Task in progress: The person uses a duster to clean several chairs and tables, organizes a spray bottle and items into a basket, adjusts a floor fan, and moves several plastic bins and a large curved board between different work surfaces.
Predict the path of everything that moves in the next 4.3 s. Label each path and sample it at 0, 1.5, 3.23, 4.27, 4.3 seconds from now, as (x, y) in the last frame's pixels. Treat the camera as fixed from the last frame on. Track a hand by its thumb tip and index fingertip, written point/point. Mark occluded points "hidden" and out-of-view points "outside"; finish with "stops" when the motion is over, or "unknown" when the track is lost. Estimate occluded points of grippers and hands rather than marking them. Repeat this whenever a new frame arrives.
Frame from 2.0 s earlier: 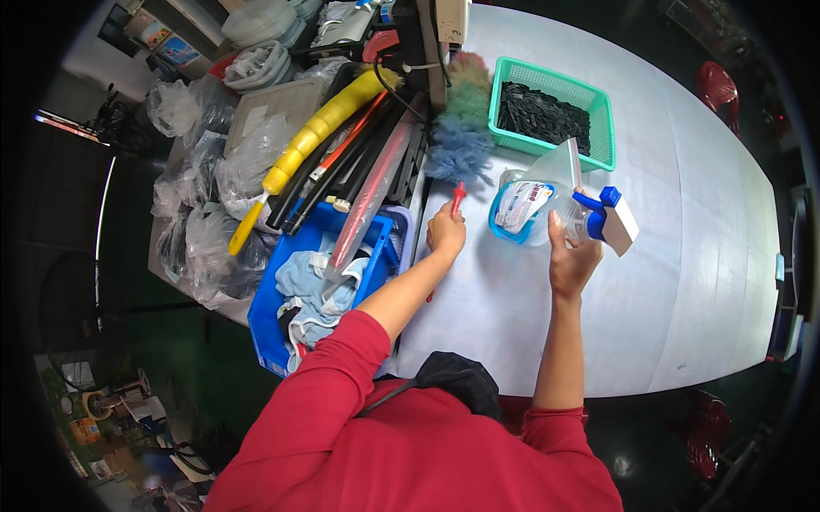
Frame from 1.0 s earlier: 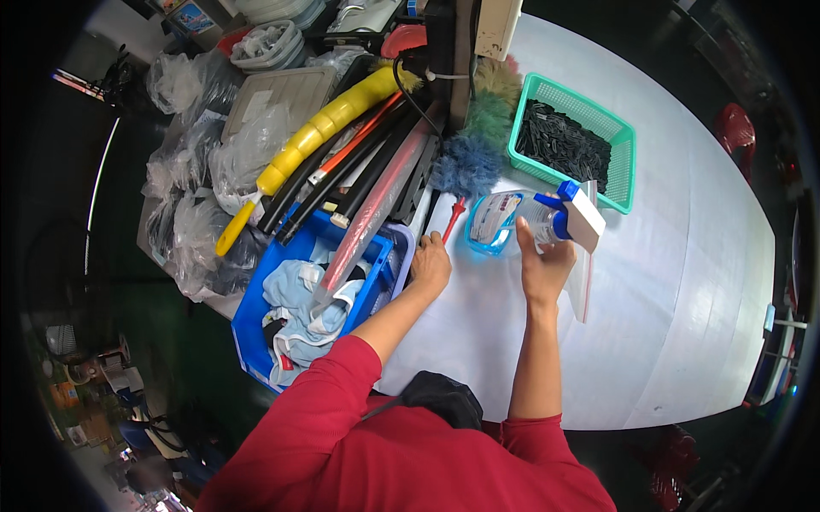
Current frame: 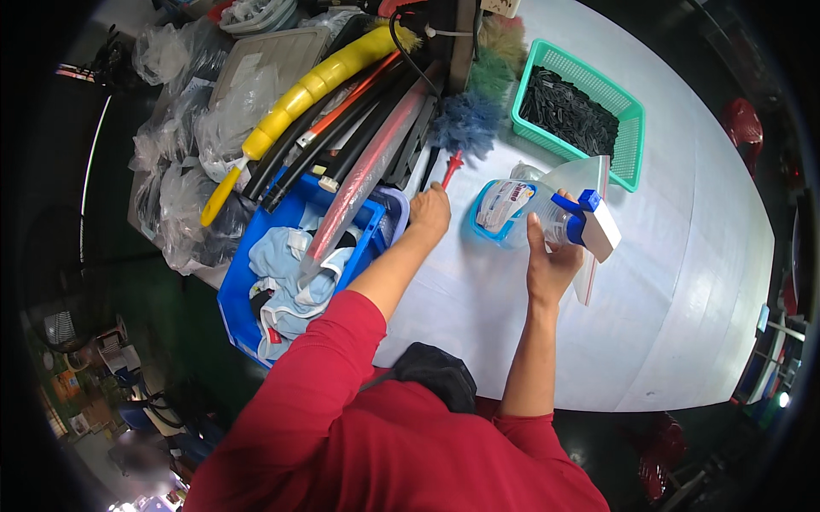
spray bottle of blue cleaner: (536, 215) (502, 126) (456, 123) stops
clear zip bag of white parts: (574, 183) (574, 183) (463, 210) (454, 201) (453, 202)
green basket of black parts: (577, 115) (577, 115) (573, 112) (546, 89) (546, 89)
left hand: (439, 196)/(436, 195) (447, 219)/(438, 211) (463, 232)/(460, 212) (424, 230)/(423, 223) (420, 231)/(420, 224)
right hand: (531, 218)/(561, 197) (485, 121)/(520, 112) (601, 144)/(628, 152) (511, 128)/(535, 103) (487, 129)/(507, 100)

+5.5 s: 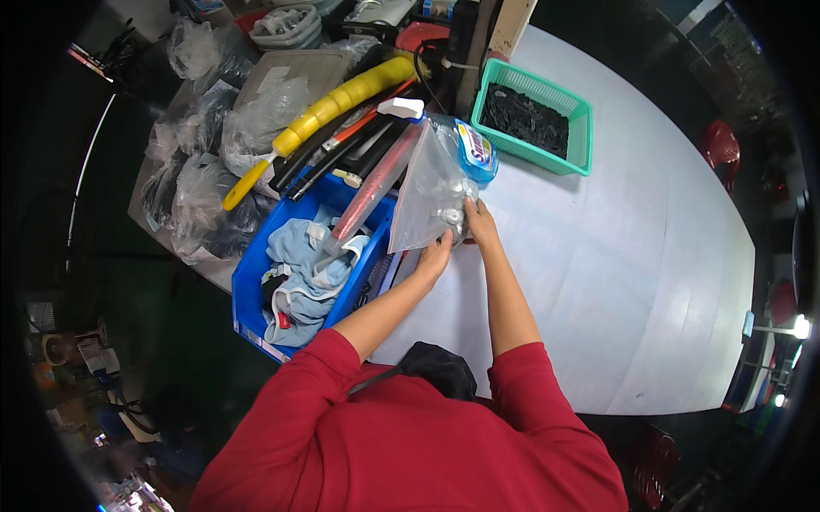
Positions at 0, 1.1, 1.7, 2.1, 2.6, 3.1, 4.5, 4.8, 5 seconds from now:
clear zip bag of white parts: (432, 195) (440, 217) (440, 217) hidden hidden hidden hidden hidden hidden
red plastic armchair: hidden (471, 442) (477, 426) (477, 426) hidden hidden hidden hidden hidden
left hand: (450, 232)/(440, 230) (317, 406)/(326, 407) outside outside outside (553, 494)/(551, 493) (641, 501)/(641, 500) outside outside
right hand: (469, 200)/(481, 200) (394, 471)/(398, 467) outside outside outside outside outside outside outside

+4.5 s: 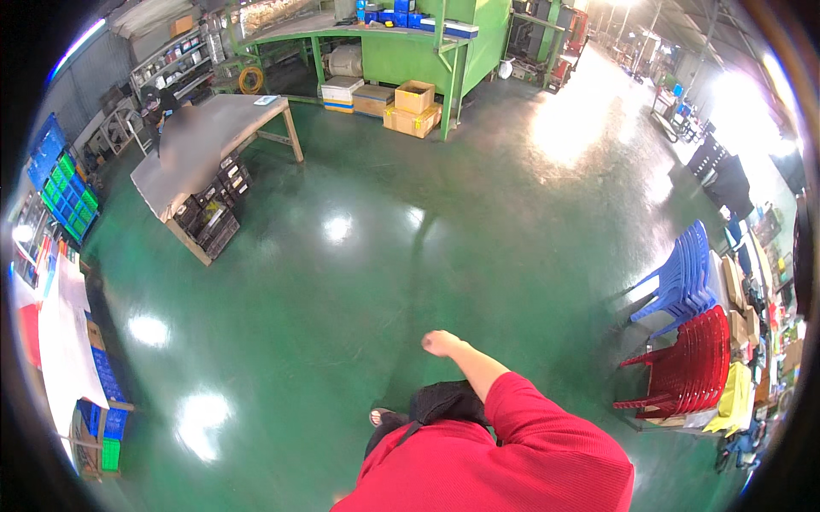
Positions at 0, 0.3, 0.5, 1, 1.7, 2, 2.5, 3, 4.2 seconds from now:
left hand: (344, 484)/(342, 484) (213, 313)/(215, 309) (229, 338)/(233, 339) (218, 381)/(222, 387) (149, 336)/(151, 339) (130, 327)/(132, 330) (84, 244)/(86, 245) (99, 274)/(100, 278) (54, 223)/(55, 223)
right hand: (425, 345)/(426, 345) (453, 336)/(452, 341) (379, 280)/(378, 285) (186, 223)/(187, 225) (117, 230)/(119, 231) (120, 228)/(122, 229) (134, 205)/(134, 206) (95, 210)/(95, 211) (78, 213)/(79, 214)

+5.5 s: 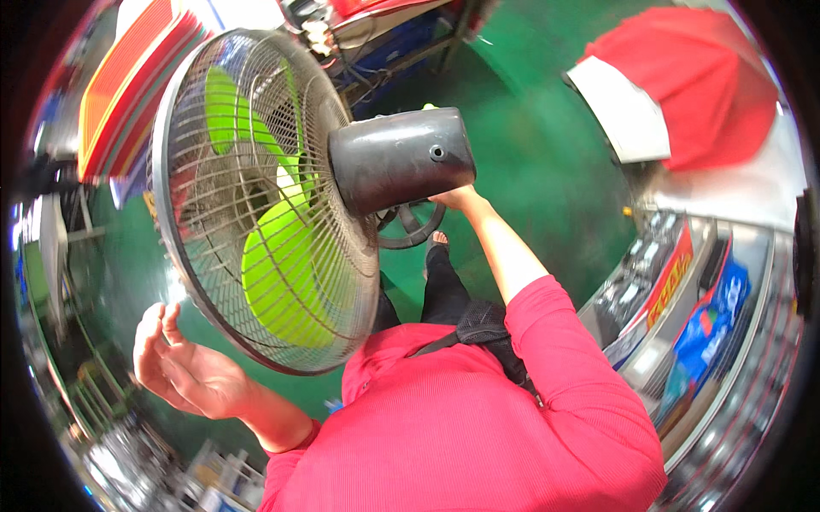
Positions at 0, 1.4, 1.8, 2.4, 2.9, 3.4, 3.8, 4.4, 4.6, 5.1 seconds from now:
floor fan with green blades: (307, 186) (315, 187) (259, 206) (208, 299) (157, 382) (111, 366) (87, 345) (70, 296) (71, 294) (78, 288)
left hand: (163, 365)/(140, 336) (206, 348)/(159, 286) (182, 366)/(155, 275) (158, 424)/(132, 351) (136, 459)/(123, 419) (96, 442)/(95, 425) (67, 418)/(65, 402) (47, 343)/(42, 324) (49, 335)/(44, 318) (49, 336)/(46, 316)
right hand: (434, 191)/(435, 174) (412, 185)/(408, 168) (422, 184)/(422, 167) (364, 236)/(363, 217) (278, 320)/(270, 302) (182, 330)/(175, 321) (138, 319)/(133, 303) (127, 277)/(125, 267) (128, 274)/(126, 265) (145, 267)/(143, 250)

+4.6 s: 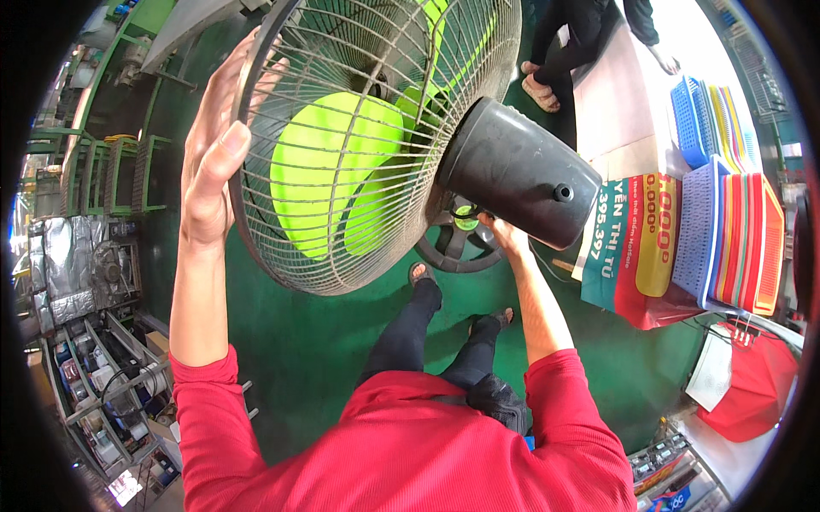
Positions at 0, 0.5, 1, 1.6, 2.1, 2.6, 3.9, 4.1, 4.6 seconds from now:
floor fan with green blades: (410, 128) (433, 145) (449, 146) (471, 160) stops
orange-red perforated plastic basket: (767, 243) (767, 243) (767, 243) (767, 243) (765, 251) (798, 247) (776, 250) (773, 251) (768, 244)
red perforated plastic basket: hidden hidden hidden hidden hidden (774, 271) (751, 251) (750, 256) (752, 236)
left hand: (238, 131)/(259, 42) (269, 152)/(279, 49) (297, 213)/(289, 77) (435, 497)/(416, 495) (705, 324)/(715, 312) (753, 263)/(752, 251) (758, 227)/(744, 225) (758, 229)/(744, 232) (743, 251)/(741, 224)
right hand: (479, 216)/(485, 202) (487, 225)/(499, 203) (490, 250)/(509, 222) (748, 325)/(753, 319) (740, 271)/(756, 254) unknown

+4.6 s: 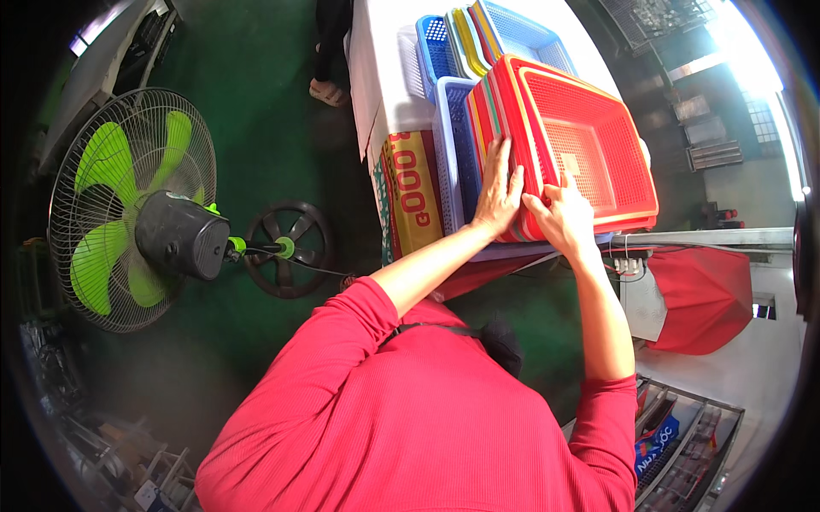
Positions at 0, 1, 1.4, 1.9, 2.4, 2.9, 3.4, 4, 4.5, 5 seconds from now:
orange-red perforated plastic basket: (583, 143) (587, 142) (628, 91) (659, 125) (715, 140) (628, 142) (581, 150) stops
red perforated plastic basket: (519, 143) (528, 142) (596, 126) (591, 151) (671, 158) outside hidden (111, 466) (56, 357) (42, 211)
left hand: (520, 169)/(505, 138) (528, 158)/(505, 130) (516, 154)/(507, 126) (591, 133)/(536, 99) (638, 94)/(612, 51) unknown
right hand: (527, 197)/(544, 200) (540, 202)/(559, 199) (643, 175)/(646, 191) (705, 194)/(701, 174) (747, 239)/(748, 223) (628, 218)/(622, 205) (523, 171)/(545, 138) (372, 41)/(387, 5) unknown

